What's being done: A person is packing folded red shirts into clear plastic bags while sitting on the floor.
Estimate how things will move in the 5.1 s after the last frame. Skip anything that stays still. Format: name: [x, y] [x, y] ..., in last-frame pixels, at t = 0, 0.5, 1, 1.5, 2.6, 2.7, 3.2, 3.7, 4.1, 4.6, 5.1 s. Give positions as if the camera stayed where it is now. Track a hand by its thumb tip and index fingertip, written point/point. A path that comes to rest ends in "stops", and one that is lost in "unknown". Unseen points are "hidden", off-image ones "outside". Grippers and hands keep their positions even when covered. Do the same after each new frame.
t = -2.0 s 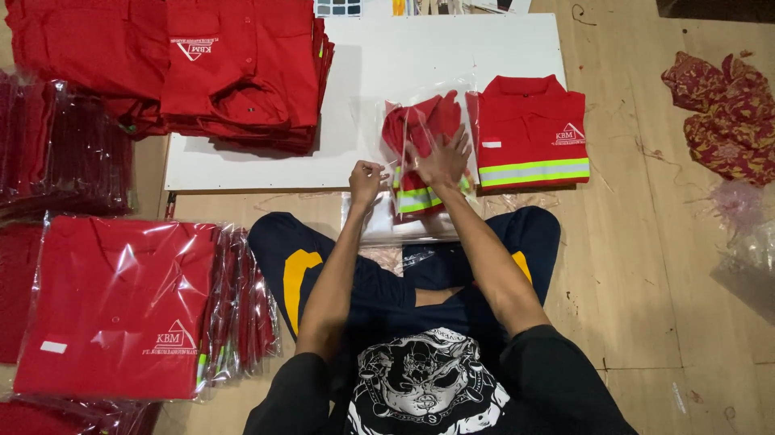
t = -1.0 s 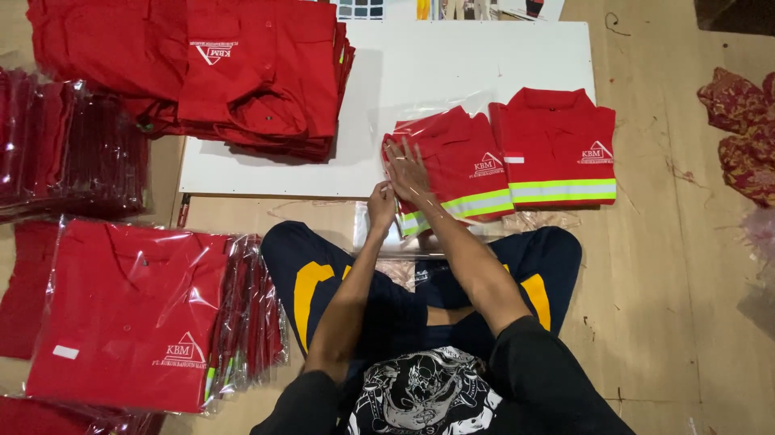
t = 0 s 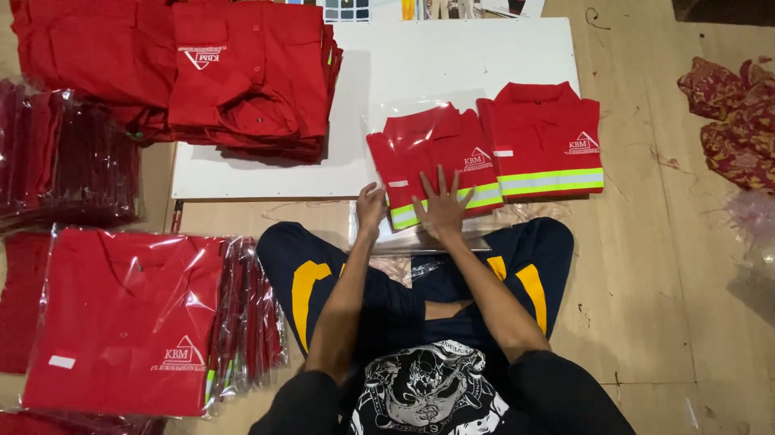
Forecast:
folded red shirt with reflective stripe: [436, 166] [426, 147] [418, 143] [414, 142] [408, 142] stops
clear plastic bag: [432, 166] [428, 155] [417, 150] [414, 149] [408, 148] stops
left hand: [384, 189]/[374, 183] [384, 188]/[372, 183] [372, 185]/[361, 175] [373, 186]/[354, 173] [350, 191]/[341, 184] [348, 191]/[341, 181] [389, 187]/[384, 173] [415, 174]/[405, 151] [414, 174]/[404, 153] [414, 185]/[414, 174] [411, 185]/[413, 178]
right hand: [411, 197]/[419, 173] [402, 176]/[408, 157] [414, 180]/[426, 159] [435, 210]/[449, 188] [478, 179]/[478, 178] [478, 179]/[476, 176] [448, 177]/[450, 162] [419, 165]/[425, 144] [422, 166]/[433, 147] [425, 204]/[422, 220] [417, 184]/[414, 197]

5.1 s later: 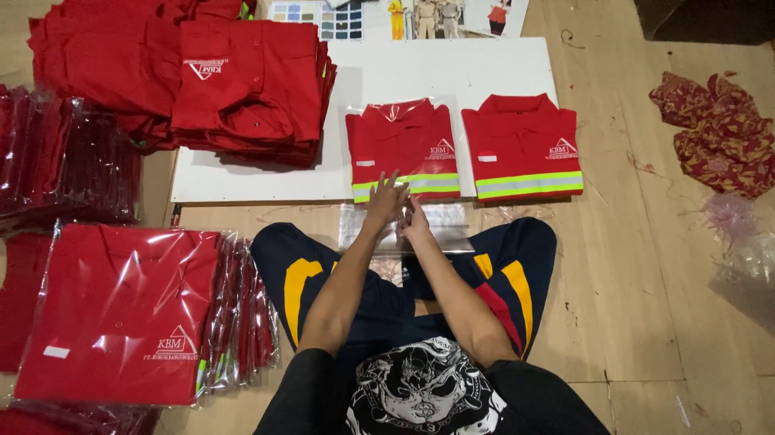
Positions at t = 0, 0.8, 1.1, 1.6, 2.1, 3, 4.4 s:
folded red shirt with reflective stripe: [402, 151] [406, 162] [423, 140] [407, 135] stops
clear plastic bag: [402, 155] [406, 164] [429, 140] [408, 140] [406, 145] [402, 147] [411, 147]
left hand: [407, 192]/[409, 186] [408, 193]/[406, 174] [411, 163]/[413, 148] [390, 219]/[388, 225] [364, 206]/[370, 185] [346, 215]/[345, 206] [356, 208]/[355, 210]
right hand: [412, 192]/[410, 205] [420, 193]/[431, 198] [418, 159]/[438, 150] [397, 191]/[389, 165] [413, 223]/[410, 185] [352, 217]/[350, 214] [358, 216]/[360, 218]

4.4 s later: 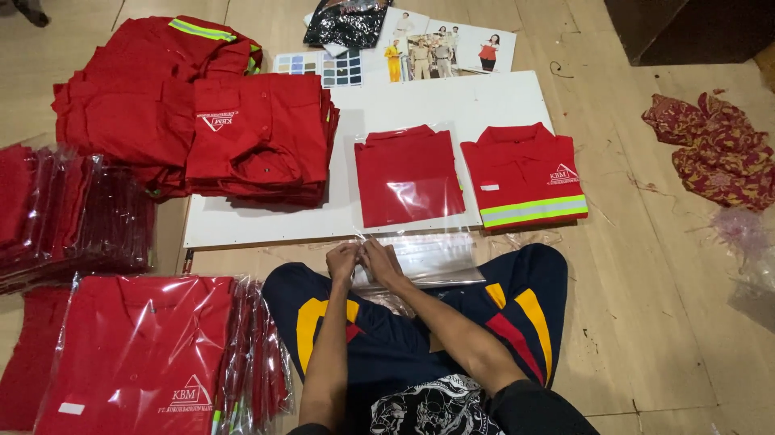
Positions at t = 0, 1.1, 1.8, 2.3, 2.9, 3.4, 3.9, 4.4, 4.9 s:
left hand: [359, 245]/[359, 247] [351, 245]/[351, 245] [349, 244]/[348, 245] [349, 244]/[349, 245] [348, 247]/[347, 246] [347, 243]/[354, 230] [345, 240]/[350, 237] [348, 237]/[354, 234] [348, 238]/[355, 232]
right hand: [361, 253]/[363, 255] [461, 226]/[468, 222] [529, 214]/[525, 218] [513, 224]/[517, 229] [496, 236]/[500, 232] [470, 235]/[466, 217] [472, 227]/[472, 226] [482, 224]/[474, 222] [474, 219]/[476, 216]

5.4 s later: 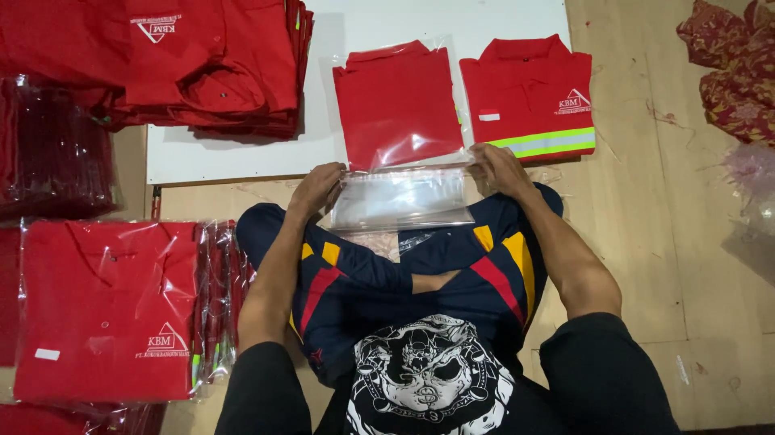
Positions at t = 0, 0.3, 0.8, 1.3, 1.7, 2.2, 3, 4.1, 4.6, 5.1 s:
left hand: [342, 180]/[342, 176] [340, 187]/[342, 182] [338, 175]/[339, 172] [337, 171]/[338, 168] [335, 164]/[335, 165] [333, 162]/[334, 166] [335, 156]/[335, 165] [333, 160]/[332, 167] [339, 148]/[334, 155] [335, 151]/[333, 156]
right hand: [478, 160]/[473, 152] [486, 171]/[474, 164] [474, 152]/[473, 149] [473, 144]/[472, 145] [469, 144]/[468, 146] [464, 144]/[463, 145] [467, 140]/[468, 143] [467, 144]/[469, 147] [470, 138]/[470, 142] [472, 139]/[472, 143]

